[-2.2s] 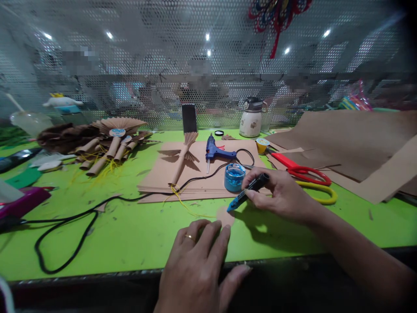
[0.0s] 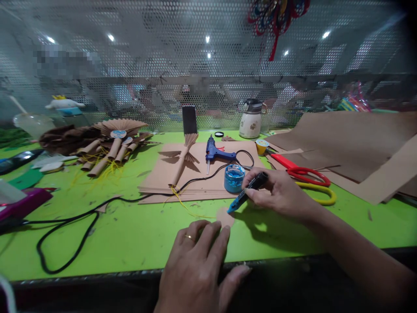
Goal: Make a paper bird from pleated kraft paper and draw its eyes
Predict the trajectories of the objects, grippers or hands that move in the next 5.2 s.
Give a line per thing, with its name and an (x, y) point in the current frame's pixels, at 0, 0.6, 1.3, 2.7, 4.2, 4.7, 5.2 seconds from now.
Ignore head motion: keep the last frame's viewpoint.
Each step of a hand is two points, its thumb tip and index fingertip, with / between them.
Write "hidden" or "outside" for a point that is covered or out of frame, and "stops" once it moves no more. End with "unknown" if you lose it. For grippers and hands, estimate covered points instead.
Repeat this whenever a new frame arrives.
right hand: (246, 193)/(245, 192) (248, 182)/(249, 184) (241, 195)/(241, 193) stops

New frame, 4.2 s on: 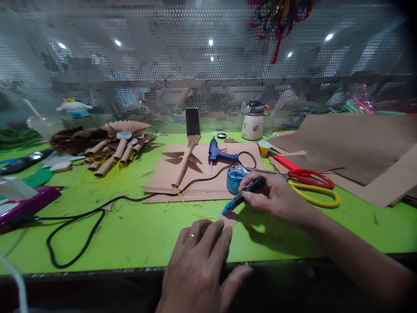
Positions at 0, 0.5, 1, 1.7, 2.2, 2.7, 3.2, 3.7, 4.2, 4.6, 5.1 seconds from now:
black marker pen with blue paint-covered tip: (244, 194) (245, 193) (245, 194) (246, 190) (252, 160) (262, 158) (258, 171) (243, 191) stops
right hand: (243, 197)/(242, 194) (243, 196)/(244, 193) (243, 196)/(243, 193) (245, 191)/(245, 189) (249, 160)/(250, 163) (263, 153)/(264, 155) (259, 162)/(261, 165) (241, 188)/(241, 188) stops

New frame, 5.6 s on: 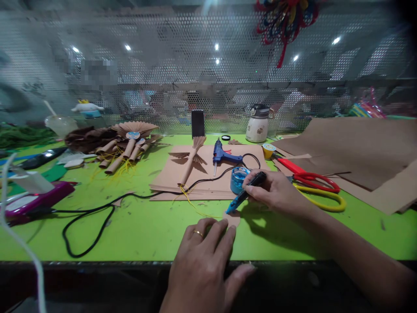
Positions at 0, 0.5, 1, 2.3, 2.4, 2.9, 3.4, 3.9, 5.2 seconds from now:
black marker pen with blue paint-covered tip: (246, 191) (246, 192) (246, 192) (245, 191) (246, 191) (246, 192) (254, 183) (248, 191) (258, 191)
right hand: (244, 188)/(246, 190) (243, 188)/(245, 190) (244, 188)/(245, 190) (245, 189)/(245, 190) (245, 190)/(245, 190) (244, 189)/(246, 190) (251, 178)/(254, 181) (248, 186)/(248, 187) (254, 194)/(253, 192)

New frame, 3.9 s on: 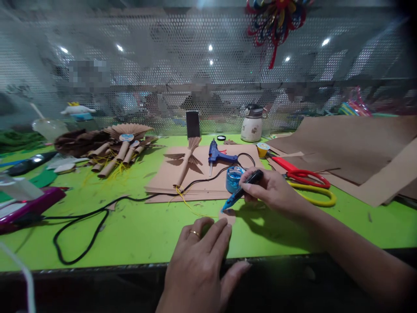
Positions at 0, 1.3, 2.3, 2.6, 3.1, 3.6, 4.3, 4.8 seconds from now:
black marker pen with blue paint-covered tip: (242, 190) (251, 190) (245, 196) (245, 197) (246, 196) (246, 197) (255, 186) (253, 192)
right hand: (242, 185)/(243, 186) (248, 193)/(247, 190) (246, 199)/(242, 196) (246, 202)/(242, 198) (247, 200)/(243, 196) (247, 201)/(243, 197) (252, 188)/(251, 186) (250, 194)/(247, 193)

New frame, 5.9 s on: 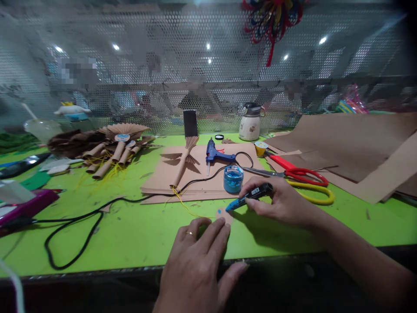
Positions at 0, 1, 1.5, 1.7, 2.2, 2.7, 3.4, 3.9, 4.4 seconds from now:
black marker pen with blue paint-covered tip: (249, 197) (249, 197) (249, 197) (248, 197) (249, 196) (249, 196) (249, 196) (250, 196) (268, 163)
right hand: (248, 203)/(241, 199) (248, 203)/(242, 200) (248, 203)/(241, 200) (248, 201)/(241, 199) (248, 201)/(241, 198) (249, 201)/(241, 199) (248, 202)/(241, 199) (249, 202)/(242, 199) (265, 161)/(263, 161)

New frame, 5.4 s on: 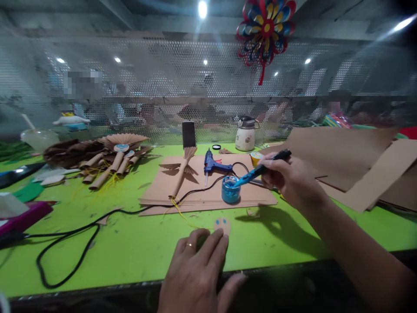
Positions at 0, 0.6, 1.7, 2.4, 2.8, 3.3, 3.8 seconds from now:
black marker pen with blue paint-covered tip: (262, 169) (248, 202) (247, 204) (246, 203) (246, 203) (247, 204) (248, 200)
right hand: (262, 163)/(263, 165) (246, 204)/(245, 201) (245, 204)/(243, 203) (244, 204)/(243, 204) (244, 205)/(244, 205) (244, 204)/(244, 204) (246, 200)/(246, 200)

